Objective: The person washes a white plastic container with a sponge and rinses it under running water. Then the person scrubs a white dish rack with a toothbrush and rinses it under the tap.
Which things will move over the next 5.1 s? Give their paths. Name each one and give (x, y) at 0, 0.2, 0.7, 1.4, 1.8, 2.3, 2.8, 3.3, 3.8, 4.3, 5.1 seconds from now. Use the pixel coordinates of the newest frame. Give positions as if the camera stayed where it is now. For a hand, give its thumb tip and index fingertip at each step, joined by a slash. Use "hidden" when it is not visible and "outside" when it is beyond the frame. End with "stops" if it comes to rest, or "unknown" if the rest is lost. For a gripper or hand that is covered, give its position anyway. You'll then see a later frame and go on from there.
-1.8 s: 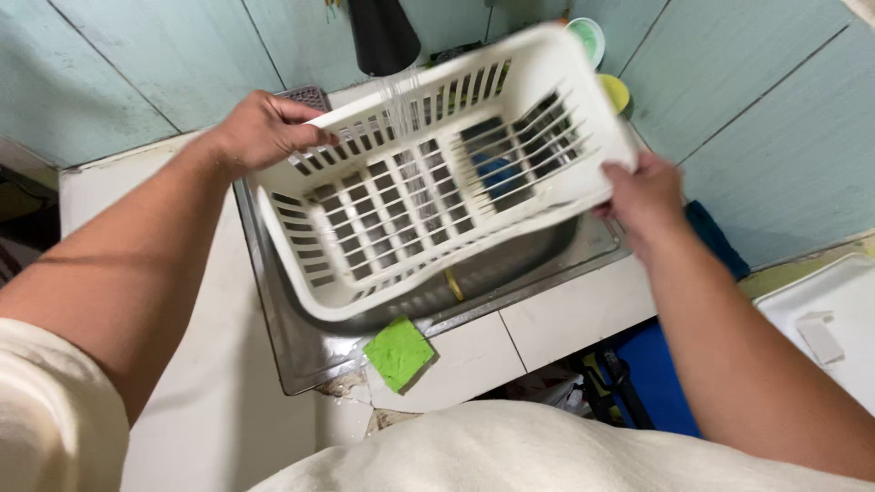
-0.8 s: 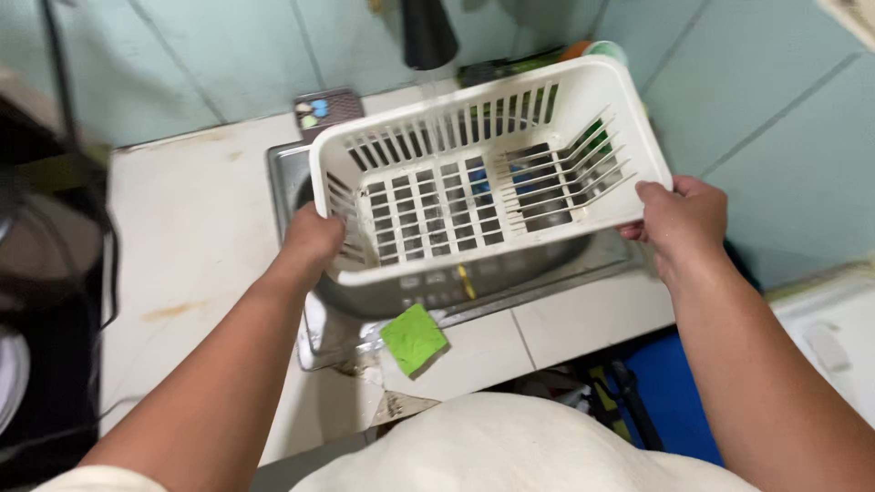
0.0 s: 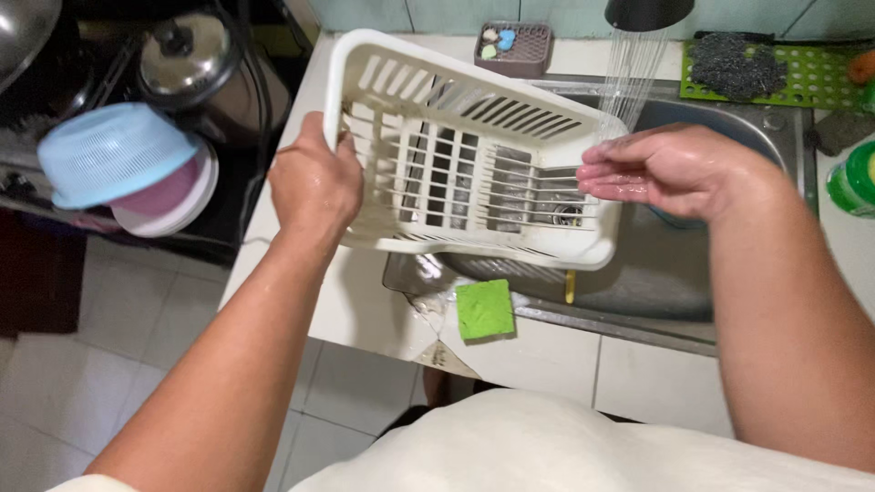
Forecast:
white plastic dish rack: (468, 161) (458, 162) (456, 158) (543, 177) (555, 185) (584, 217) (581, 205) stops
yellow toothbrush: (570, 284) (570, 284) (610, 253) (659, 218) (497, 200) (516, 225) (526, 228) (527, 227) (520, 230) (526, 230) (500, 203)
left hand: (348, 142)/(330, 134) (337, 155)/(324, 146) (333, 152)/(319, 141) (423, 194)/(403, 182) (414, 208)/(392, 181) (409, 207)/(403, 185) (411, 202)/(403, 180) (414, 205)/(404, 185) stops
right hand: (601, 133)/(581, 148) (616, 151)/(596, 171) (600, 289)/(612, 286) (683, 236)/(677, 221) (532, 209)/(516, 198) (558, 236)/(543, 232) (558, 238)/(533, 235) (554, 241)/(535, 234) (547, 239)/(531, 232) (563, 237)/(550, 229) (529, 208)/(521, 197)

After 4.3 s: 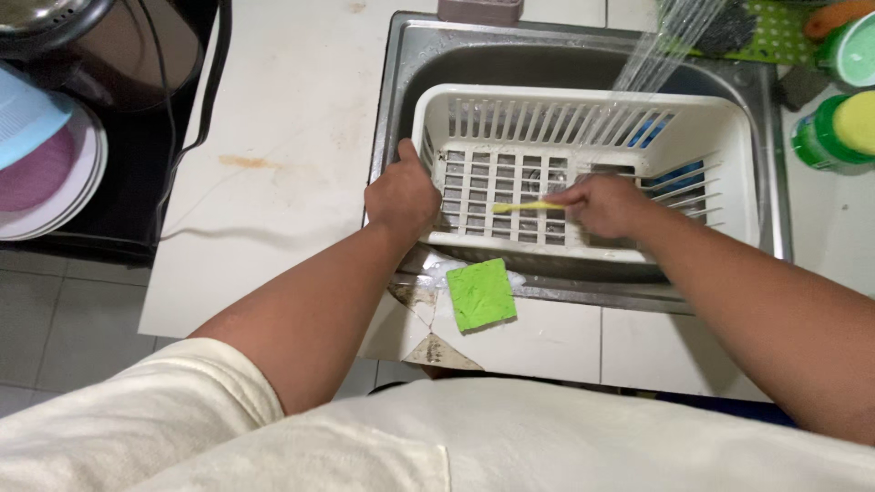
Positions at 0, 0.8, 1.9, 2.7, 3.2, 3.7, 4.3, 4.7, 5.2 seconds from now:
white plastic dish rack: (585, 174) (590, 171) (630, 184) (642, 190) (649, 157) (635, 162) (648, 176) (643, 173) (650, 173)
yellow toothbrush: (537, 206) (509, 178) (516, 173) (537, 178) (502, 177) (519, 188) (522, 192) (529, 152) (508, 185)
left hand: (424, 185)/(408, 159) (427, 182)/(412, 162) (461, 193)/(433, 156) (552, 52)/(534, 3) (461, 197)/(437, 146) (452, 194)/(433, 142) (454, 198)/(438, 145) stops
right hand: (574, 214)/(559, 204) (538, 183)/(528, 171) (527, 187)/(520, 178) (541, 198)/(538, 188) (519, 190)/(509, 179) (530, 190)/(525, 190) (544, 190)/(531, 190) (537, 172)/(532, 166) (526, 202)/(528, 203)

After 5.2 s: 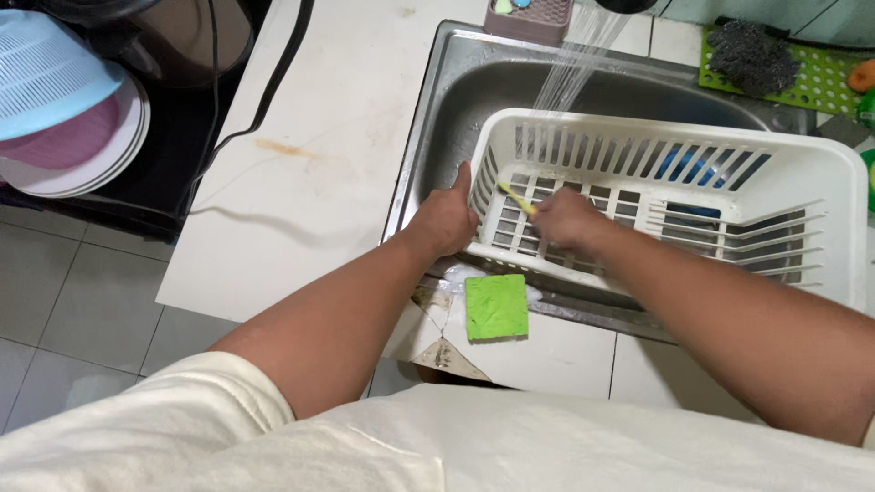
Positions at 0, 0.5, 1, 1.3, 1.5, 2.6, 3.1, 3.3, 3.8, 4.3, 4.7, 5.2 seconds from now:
white plastic dish rack: (667, 208) (660, 210) (658, 204) (659, 206) (664, 202) (592, 179) (595, 168) (595, 171) (605, 173) (598, 177) (597, 180) (573, 178)
yellow toothbrush: (524, 204) (524, 242) (524, 203) (529, 242) (533, 233) (533, 223) (508, 224) (557, 224) (540, 231) (568, 250) (646, 244) (615, 207)
left hand: (470, 213)/(458, 160) (470, 214)/(460, 161) (465, 212)/(457, 158) (464, 212)/(457, 159) (466, 210)/(457, 158) (453, 210)/(439, 179) (447, 207)/(428, 177) (446, 204)/(430, 174) (450, 206)/(435, 172) (450, 206)/(435, 172) (450, 205)/(436, 172) (453, 198)/(441, 180)
right hand: (540, 222)/(542, 224) (540, 243)/(538, 238) (541, 216)/(535, 212) (554, 235)/(550, 234) (555, 237)/(550, 232) (559, 225)/(543, 209) (549, 222)/(540, 216) (570, 224)/(560, 221) (580, 236)/(571, 230) (609, 259)/(604, 259) (643, 266)/(654, 262) (615, 218)/(609, 224)

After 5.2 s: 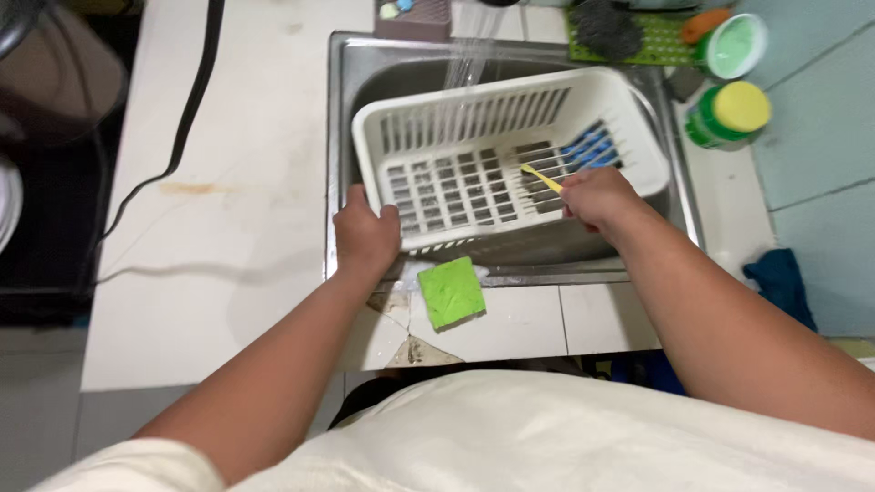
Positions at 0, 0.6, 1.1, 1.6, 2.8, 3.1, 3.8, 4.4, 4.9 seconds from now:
white plastic dish rack: (506, 161) (536, 171) (536, 171) (557, 160) (543, 158) (548, 157) (544, 158) (538, 180) (534, 190)
yellow toothbrush: (548, 182) (527, 190) (536, 180) hidden hidden (518, 149) (517, 160) (530, 166) (530, 213)
black faucet spray head: (498, 3) outside (570, 13) (570, 13) (570, 13) (570, 13) (570, 13) hidden hidden
left hand: (394, 200)/(378, 185) (578, 6)/outside (514, 70)/(490, 5) (408, 188)/(364, 126) (400, 191)/(358, 118) (398, 189)/(357, 115) (400, 184)/(363, 111) (393, 176)/(377, 98) (384, 172)/(380, 92)
right hand: (550, 192)/(547, 199) (526, 189)/(526, 197) (548, 200)/(536, 190) (502, 147)/(494, 145) (486, 157)/(486, 153) (473, 175)/(476, 168) (529, 177)/(513, 164) (555, 168)/(539, 165) (550, 201)/(531, 199)

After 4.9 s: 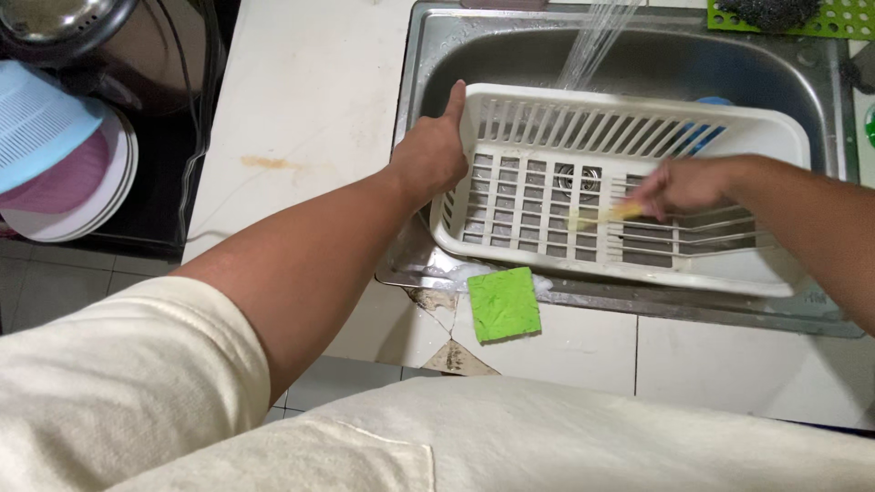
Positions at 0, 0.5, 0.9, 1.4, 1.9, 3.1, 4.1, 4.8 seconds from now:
yellow toothbrush: (615, 215) (620, 191) (619, 210) (624, 170) (598, 159) (529, 144) (561, 171) (569, 179)
right hand: (642, 202)/(619, 199) (647, 206)/(625, 202) (651, 212)/(630, 205) (643, 184)/(624, 172) (618, 180)/(604, 172) (577, 159)/(575, 150) (582, 178)/(583, 175) (598, 181)/(598, 177)

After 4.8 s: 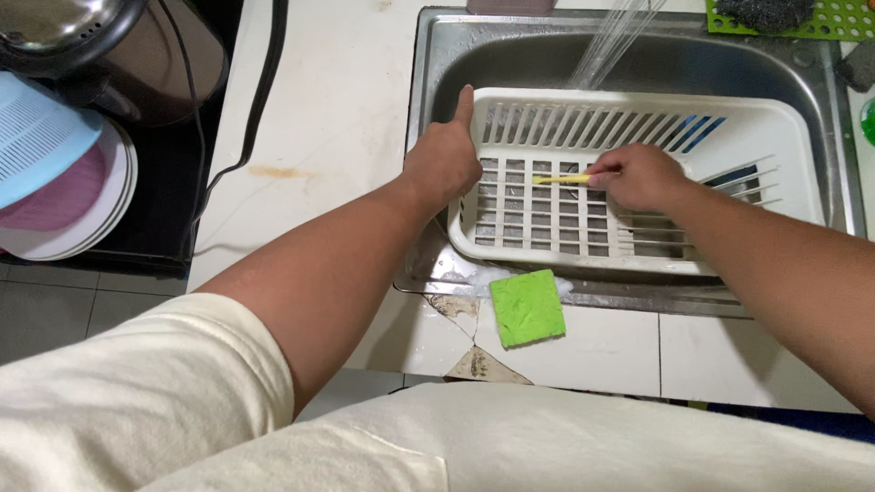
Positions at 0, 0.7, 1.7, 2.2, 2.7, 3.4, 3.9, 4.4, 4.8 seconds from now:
white plastic dish rack: (634, 182) (639, 182) (664, 173) (683, 178) (683, 178) (673, 177) (675, 158) (677, 170) (670, 165)
yellow toothbrush: (570, 179) (544, 156) (524, 169) (544, 178) (545, 175) (552, 147) (530, 157) (568, 156) (519, 178)
right hand: (600, 180)/(599, 177) (576, 169)/(574, 165) (552, 178)/(555, 180) (563, 185)/(570, 179) (562, 187)/(569, 186) (572, 154)/(571, 150) (552, 164)/(557, 165) (573, 163)/(580, 166) (540, 184)/(548, 195)

